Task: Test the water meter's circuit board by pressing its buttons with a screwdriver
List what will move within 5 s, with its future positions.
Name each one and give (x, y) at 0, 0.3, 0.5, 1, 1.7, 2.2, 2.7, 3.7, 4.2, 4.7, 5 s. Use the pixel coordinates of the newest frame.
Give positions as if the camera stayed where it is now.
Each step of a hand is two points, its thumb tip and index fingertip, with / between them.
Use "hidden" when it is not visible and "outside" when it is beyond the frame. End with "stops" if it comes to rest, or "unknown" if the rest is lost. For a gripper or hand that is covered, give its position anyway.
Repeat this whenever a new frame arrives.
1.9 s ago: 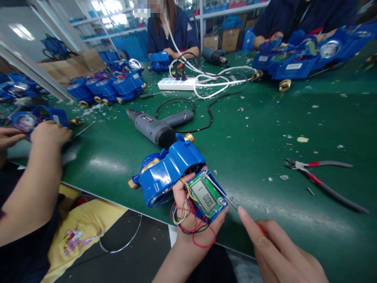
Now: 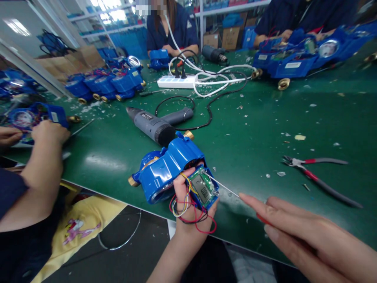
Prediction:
orange-handled screwdriver: hidden hidden (250, 206) (248, 200) (245, 201) (242, 204) (235, 208) (256, 181) (246, 182) (250, 176) (230, 163)
LCD circuit board in blue tray: (203, 189) (207, 188) (205, 189) (206, 189) (204, 192) (202, 193) (200, 192) (199, 191) (198, 192) (205, 195) (208, 197)
left hand: (218, 195)/(196, 172) (221, 197)/(201, 173) (220, 196)/(200, 173) (221, 198)/(199, 173) (222, 204)/(199, 173) (223, 206)/(196, 175) (223, 207)/(190, 177) (219, 205)/(192, 175) (219, 205)/(189, 175) (231, 216)/(197, 176) (231, 216)/(202, 176)

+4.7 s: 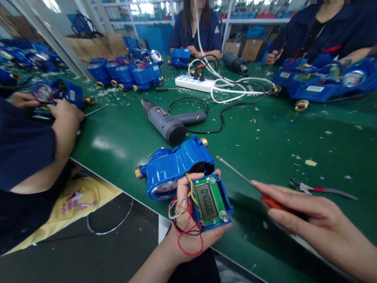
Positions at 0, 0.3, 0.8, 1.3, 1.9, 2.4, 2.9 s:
orange-handled screwdriver: (259, 193) (240, 176) (202, 191) (199, 180) (211, 160) (276, 133) (273, 166)
LCD circuit board in blue tray: (210, 202) (214, 205) (213, 207) (214, 206) (222, 204) (219, 210) (221, 208)
blue water meter body: (176, 168) (179, 171) (177, 171) (176, 172) (179, 179) (181, 177) (185, 176)
left hand: (234, 229)/(206, 182) (233, 229)/(210, 183) (232, 227)/(209, 183) (231, 226)/(210, 182) (227, 218)/(219, 184) (239, 250)/(218, 185) (241, 252)/(218, 183)
right hand: (265, 207)/(251, 184) (234, 193)/(236, 188) (224, 186)/(223, 191) (230, 185)/(227, 191) (231, 186)/(243, 191) (268, 154)/(276, 165) (271, 183)/(260, 179)

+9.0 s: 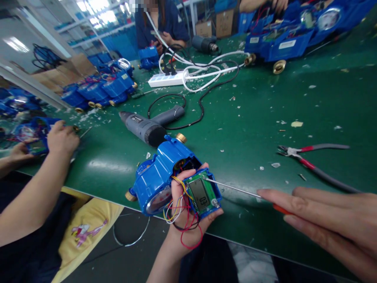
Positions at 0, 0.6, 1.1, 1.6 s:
orange-handled screwdriver: hidden (280, 174) outside outside
LCD circuit board in blue tray: (202, 193) (199, 190) (202, 191) (207, 183)
blue water meter body: (164, 175) (160, 176) (161, 179) (158, 184)
left hand: (225, 212)/(194, 176) (222, 208)/(189, 174) (222, 211)/(189, 167) (227, 199)/(192, 157)

